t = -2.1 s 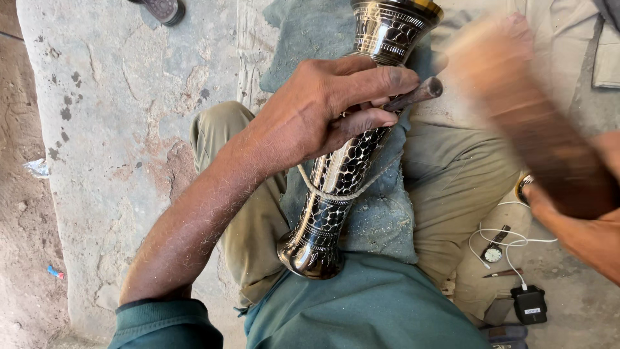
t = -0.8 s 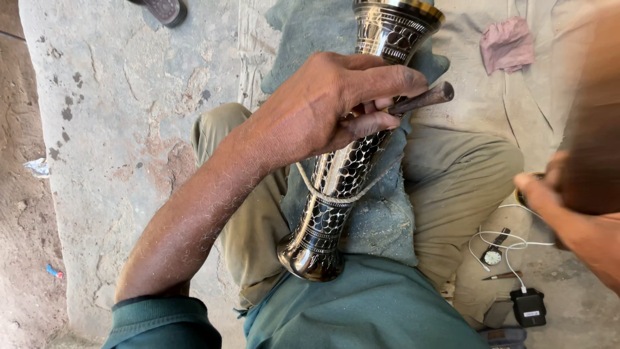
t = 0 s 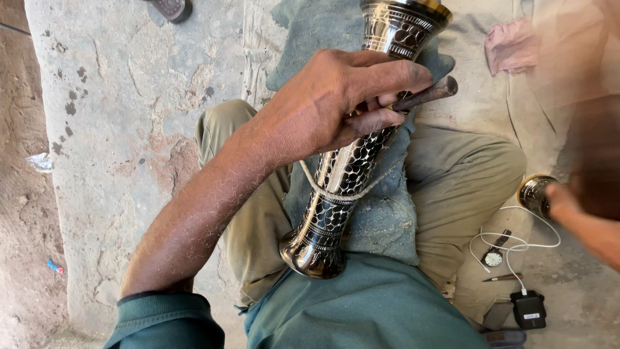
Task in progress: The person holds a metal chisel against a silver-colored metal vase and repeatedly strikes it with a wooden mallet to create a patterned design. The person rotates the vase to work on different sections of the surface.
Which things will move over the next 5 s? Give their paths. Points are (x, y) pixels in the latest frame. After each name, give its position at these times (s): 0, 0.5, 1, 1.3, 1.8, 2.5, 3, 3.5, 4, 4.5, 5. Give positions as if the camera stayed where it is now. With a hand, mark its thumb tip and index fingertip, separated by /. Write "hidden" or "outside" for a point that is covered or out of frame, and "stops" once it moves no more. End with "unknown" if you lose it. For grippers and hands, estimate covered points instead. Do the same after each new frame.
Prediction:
metal chisel: (423, 96) (419, 81) (420, 87) (422, 88) (419, 85) (419, 85) (416, 85) (417, 81) (417, 83) (422, 80) (421, 78)
wooden mallet stick: (591, 141) (586, 130) (619, 131) (587, 110) outside (606, 86) (611, 92) outside (562, 104) outside outside
left hand: (404, 122)/(426, 76) (404, 113)/(417, 65) (402, 114)/(422, 66) (399, 116)/(416, 70) (401, 114)/(417, 64) (402, 113)/(414, 68) (397, 113)/(413, 68) (400, 113)/(411, 65) (401, 112)/(415, 61) (399, 107)/(418, 59) (400, 108)/(418, 55)
right hand: (550, 187)/(572, 187) (508, 199)/(533, 195) (554, 181)/(571, 168) (568, 164)/(581, 155) (583, 154)/(590, 151) (603, 148)/(611, 146) (593, 147)/(605, 139) (597, 149)/(613, 128) (596, 150)/(616, 132) (593, 146)/(596, 150) (600, 142)/(608, 133)

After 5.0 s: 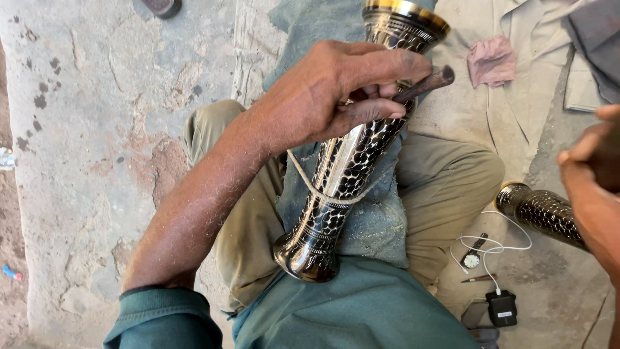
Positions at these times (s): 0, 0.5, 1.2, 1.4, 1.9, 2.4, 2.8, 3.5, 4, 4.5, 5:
metal chisel: (420, 88) (414, 72) (409, 62) (412, 73) (411, 78) (414, 77) (413, 76) (411, 74) (410, 74) (412, 75) (408, 92)
wooden mallet stick: (607, 160) (589, 196) (589, 184) (569, 79) (581, 58) (530, 54) (530, 66) (610, 112) (619, 82) (611, 59) (564, 91)
left hand: (399, 116)/(419, 66) (401, 105)/(409, 61) (399, 100)/(409, 51) (398, 104)/(407, 62) (397, 106)/(408, 63) (399, 106)/(412, 62) (396, 105)/(411, 62) (398, 105)/(410, 61) (396, 105)/(407, 58) (397, 105)/(409, 57) (389, 110)/(407, 68)
right hand: (570, 153)/(577, 145) (573, 159)/(576, 162) (579, 164)/(589, 150) (572, 146)/(584, 126) (546, 104)/(548, 64) (552, 118)/(538, 72) (532, 117)/(533, 103) (582, 125)/(595, 100) (580, 137)/(594, 116) (586, 150)/(596, 130) (552, 157)/(562, 138)

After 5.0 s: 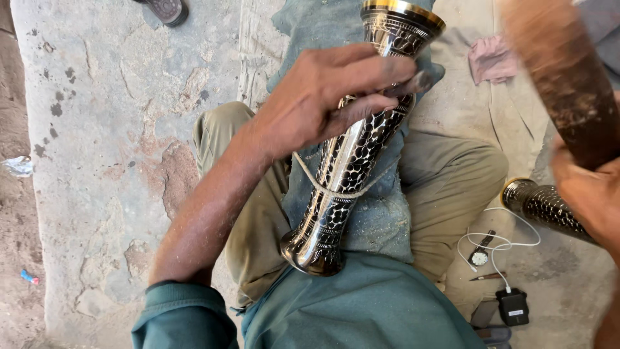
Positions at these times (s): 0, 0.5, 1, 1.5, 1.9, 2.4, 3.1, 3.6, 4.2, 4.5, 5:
metal chisel: (407, 87) (303, 165) (302, 237) (289, 215) (309, 157) (370, 120) (410, 126) stops
wooden mallet stick: (564, 82) (432, 193) (413, 205) (413, 205) (411, 212) (417, 185) (525, 117) (535, 114) (547, 121) (485, 123) (552, 133)
left hand: (390, 105)/(405, 64) (319, 182)/(311, 157) (322, 245)/(311, 231) (306, 227)/(300, 214) (329, 175)/(321, 156) (379, 149)/(376, 118) (397, 149)/(410, 110) stops
right hand: (555, 149)/(564, 130) (418, 219)/(440, 184) (323, 231)/(315, 175) (335, 236)/(340, 193) (396, 207)/(408, 167) (393, 191)/(419, 148) (514, 174)/(523, 172) (521, 151)/(534, 163) (512, 162)/(524, 147) (526, 170)/(534, 165) (534, 188)/(544, 182)

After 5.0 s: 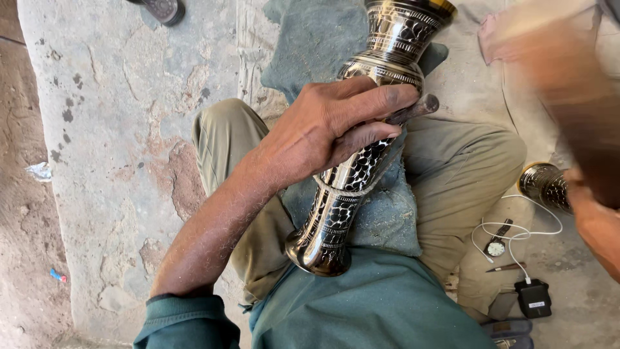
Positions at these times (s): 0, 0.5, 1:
metal chisel: (411, 111) (382, 98) (394, 113)
wooden mallet stick: (572, 111) (586, 104) (617, 206)
left hand: (397, 134)/(408, 94) (381, 126)/(384, 87) (383, 138)/(390, 100)
right hand: (553, 173)/(564, 166) (543, 180)/(558, 171) (598, 157)/(619, 169)

